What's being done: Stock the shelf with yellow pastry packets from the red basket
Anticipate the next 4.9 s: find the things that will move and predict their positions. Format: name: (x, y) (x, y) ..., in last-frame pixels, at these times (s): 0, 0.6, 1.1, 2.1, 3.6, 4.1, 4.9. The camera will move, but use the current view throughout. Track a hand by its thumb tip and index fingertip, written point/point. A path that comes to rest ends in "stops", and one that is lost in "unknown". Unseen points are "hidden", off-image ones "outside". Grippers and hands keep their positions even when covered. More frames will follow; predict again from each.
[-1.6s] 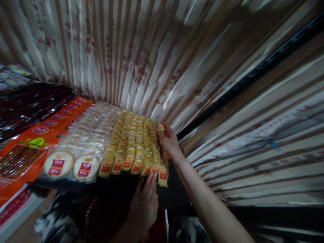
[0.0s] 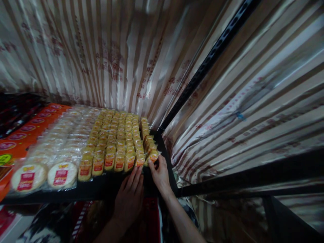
yellow pastry packet: (152, 157) (151, 158) (150, 159) (146, 155) stops
left hand: (141, 187)/(143, 175) (150, 184)/(153, 168) (153, 183)/(154, 168) (152, 180)/(149, 165) stops
right hand: (150, 160)/(153, 153) (153, 161)/(152, 152) (164, 149)/(157, 143) (157, 140)/(147, 135) (150, 123)/(140, 125) unknown

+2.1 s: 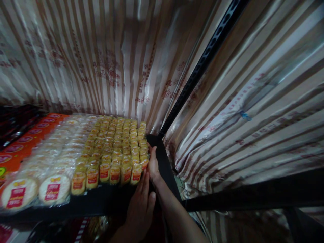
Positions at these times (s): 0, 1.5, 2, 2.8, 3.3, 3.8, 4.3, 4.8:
left hand: (151, 192)/(148, 174) (152, 193)/(149, 175) (152, 193)/(149, 175) (153, 193)/(149, 175) (153, 194)/(150, 176) (150, 217)/(157, 211) outside outside
right hand: (155, 146)/(146, 141) (148, 128)/(139, 130) unknown

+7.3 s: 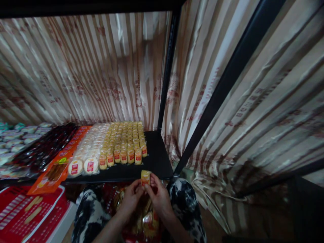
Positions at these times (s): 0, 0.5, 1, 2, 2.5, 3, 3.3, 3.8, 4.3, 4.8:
yellow pastry packet: (145, 178) (157, 158) (155, 133) (150, 129) (148, 128) stops
left hand: (148, 185)/(148, 182) (151, 167)/(151, 161) (154, 141)/(157, 136) (149, 131)/(151, 130) unknown
right hand: (147, 184)/(149, 173) (158, 159)/(159, 154) (154, 134)/(154, 130) (148, 129)/(148, 130) unknown

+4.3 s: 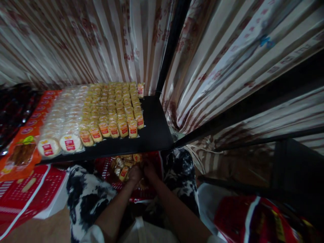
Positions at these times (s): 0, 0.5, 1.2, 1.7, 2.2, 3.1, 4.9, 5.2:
yellow pastry packet: hidden (141, 164) (142, 153) (151, 103) (145, 95) hidden (142, 94) (142, 94)
right hand: (145, 165)/(141, 162) (142, 165)/(142, 160) (146, 157)/(144, 144) (153, 104)/(155, 99) (147, 97)/(146, 93) unknown

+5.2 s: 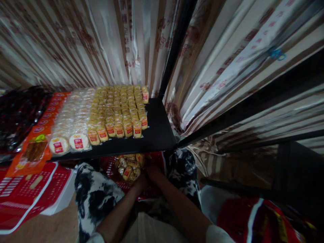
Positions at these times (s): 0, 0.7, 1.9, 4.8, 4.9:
yellow pastry packet: hidden hidden (157, 108) (146, 99) (146, 99)
right hand: (149, 169)/(146, 167) (149, 172)/(146, 169) (160, 111)/(162, 104) unknown

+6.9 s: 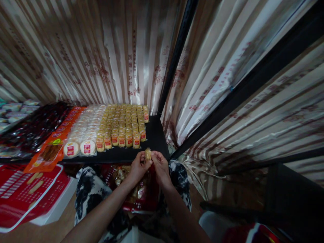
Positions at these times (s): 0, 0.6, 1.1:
yellow pastry packet: (148, 155) (152, 144) (153, 144)
left hand: (150, 161)/(147, 154) (154, 146)/(153, 142) (152, 145)/(151, 140)
right hand: (152, 153)/(150, 153) (155, 148)/(156, 145) (159, 144)/(160, 140)

